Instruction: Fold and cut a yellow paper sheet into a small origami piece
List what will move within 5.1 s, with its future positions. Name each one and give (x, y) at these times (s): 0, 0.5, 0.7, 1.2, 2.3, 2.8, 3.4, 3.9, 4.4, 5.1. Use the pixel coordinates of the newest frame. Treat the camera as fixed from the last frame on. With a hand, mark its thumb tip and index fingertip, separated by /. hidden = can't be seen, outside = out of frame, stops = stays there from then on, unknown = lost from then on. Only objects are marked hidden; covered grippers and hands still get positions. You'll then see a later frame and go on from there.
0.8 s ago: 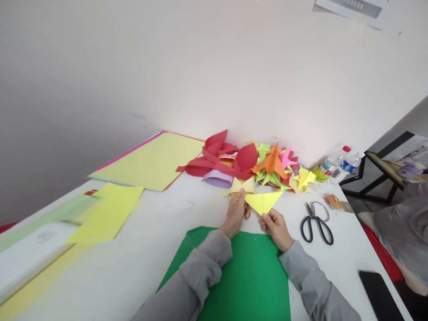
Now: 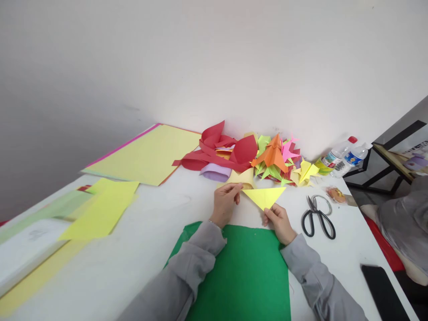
left hand: (242, 184)/(243, 190) (266, 206)/(259, 218) (266, 206)/(263, 216) (268, 216)/(263, 220) (265, 214)/(261, 215) (267, 212)/(261, 218) (267, 208)/(259, 217) (252, 191)/(245, 211) (246, 186)/(247, 204) (266, 212)/(257, 219)
right hand: (264, 209)/(266, 217) (261, 211)/(264, 219) (262, 210)/(267, 214) (265, 210)/(269, 212) (274, 208)/(270, 205) (260, 215)/(262, 214) (260, 216)/(264, 221) (261, 220)/(264, 225) (261, 219)/(264, 224) (260, 217)/(259, 224)

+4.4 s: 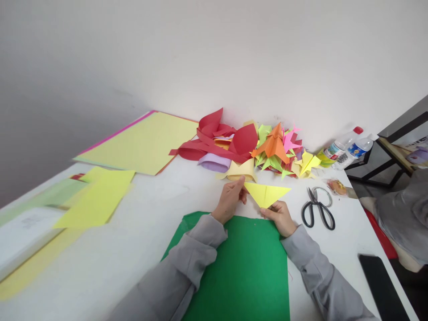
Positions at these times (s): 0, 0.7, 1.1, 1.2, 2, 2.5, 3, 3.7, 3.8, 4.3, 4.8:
left hand: (244, 177)/(246, 194) (265, 202)/(256, 209) (264, 203)/(258, 208) (264, 204)/(259, 208) (264, 205)/(261, 208) (265, 208)/(260, 213) (266, 208)/(262, 211) (250, 183)/(244, 196) (250, 183)/(244, 196) (250, 182)/(246, 196) (266, 201)/(267, 197)
right hand: (260, 210)/(263, 215) (259, 207)/(258, 214) (264, 202)/(263, 207) (266, 200)/(265, 206) (274, 193)/(271, 203) (262, 203)/(265, 211) (263, 203)/(265, 213) (261, 209)/(263, 212) (261, 210)/(262, 211) (260, 208)/(264, 210) (264, 205)/(259, 209)

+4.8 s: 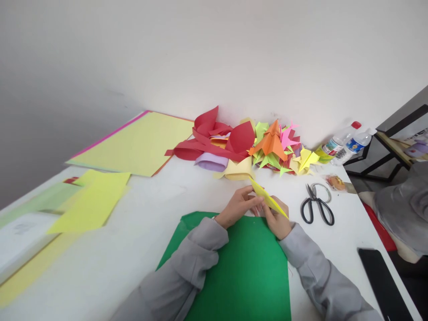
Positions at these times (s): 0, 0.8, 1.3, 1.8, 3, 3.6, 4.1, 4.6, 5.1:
folded yellow origami paper: (267, 198) (257, 197) (263, 204) (263, 205) (263, 204) (264, 204) (263, 204) (262, 204) (259, 200)
left hand: (265, 199)/(266, 195) (256, 190)/(262, 183) (265, 200)/(267, 191) (264, 200)/(265, 192) (264, 199)/(266, 193) (266, 212)/(269, 194) (265, 215)/(270, 194) (264, 213)/(269, 193) (262, 206)/(265, 189)
right hand: (263, 203)/(259, 207) (269, 198)/(266, 192) (260, 212)/(267, 208) (261, 211)/(268, 208) (264, 206)/(268, 208) (264, 206)/(268, 207) (264, 207)/(269, 208) (264, 205)/(269, 207) (261, 212)/(267, 207)

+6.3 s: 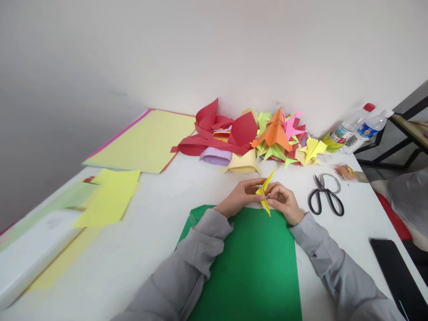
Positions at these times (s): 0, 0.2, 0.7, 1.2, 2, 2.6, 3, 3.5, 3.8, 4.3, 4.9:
folded yellow origami paper: (264, 193) (264, 193) (264, 194) (265, 194) (268, 197) (267, 194) (267, 192) (280, 195) (278, 197) (276, 204) (278, 203)
left hand: (267, 199)/(271, 182) (267, 199)/(272, 181) (267, 200)/(272, 182) (266, 202)/(271, 182) (267, 206)/(269, 195) (268, 204)/(270, 189) (267, 200)/(267, 179) (271, 198)/(274, 181) (268, 187)/(269, 180) (269, 188)/(274, 191) (270, 189)/(275, 193)
right hand: (268, 201)/(272, 201) (268, 201)/(272, 200) (268, 202)/(273, 201) (268, 202)/(272, 201) (271, 193)/(274, 190) (269, 196)/(274, 189) (270, 195)/(275, 185) (277, 194)/(276, 186) (276, 193)/(274, 191) (273, 196)/(273, 195) (273, 195)/(274, 196)

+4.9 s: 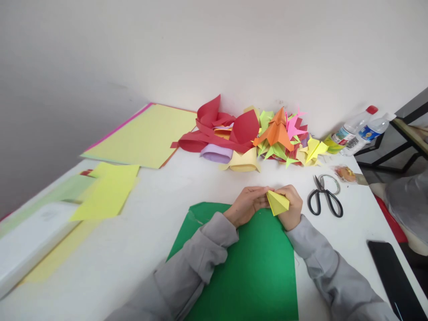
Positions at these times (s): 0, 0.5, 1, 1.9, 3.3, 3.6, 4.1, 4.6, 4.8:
folded yellow origami paper: (278, 202) (265, 185) (266, 187) (268, 195) (268, 196) (266, 198) (266, 212) (266, 200) (267, 200)
left hand: (271, 189)/(275, 192) (253, 177)/(259, 176) (256, 179)/(261, 177) (261, 179)/(267, 180) (267, 186)/(269, 185) (268, 188)/(269, 187) (274, 200)/(273, 199) (272, 197)/(269, 194) (271, 192)/(270, 193)
right hand: (273, 194)/(274, 195) (260, 211)/(263, 198) (255, 208)/(260, 190) (257, 209)/(260, 200) (272, 190)/(274, 190) (270, 191)/(273, 193) (271, 194)/(273, 197) (274, 190)/(276, 192) (275, 189)/(278, 192)

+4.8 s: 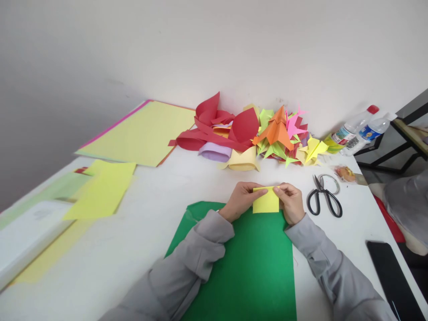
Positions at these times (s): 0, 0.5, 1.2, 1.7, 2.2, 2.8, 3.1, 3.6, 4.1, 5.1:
folded yellow origami paper: (266, 200) (267, 200) (268, 195) (270, 192) (264, 204) (257, 203) stops
left hand: (270, 192)/(269, 192) (273, 200)/(269, 197) (272, 199)/(269, 193) (272, 200)/(266, 201) (267, 191)/(266, 190) (263, 186)/(259, 187) (268, 195)/(266, 197) (267, 194)/(265, 197) (263, 186)/(260, 190) (264, 186)/(261, 191)
right hand: (274, 189)/(277, 191) (275, 188)/(277, 190) (275, 187)/(275, 191) (279, 184)/(277, 188) (268, 194)/(270, 200) (265, 196)/(271, 207) (264, 198)/(269, 207) (265, 197)/(268, 203) (276, 190)/(271, 200) (269, 193)/(274, 199)

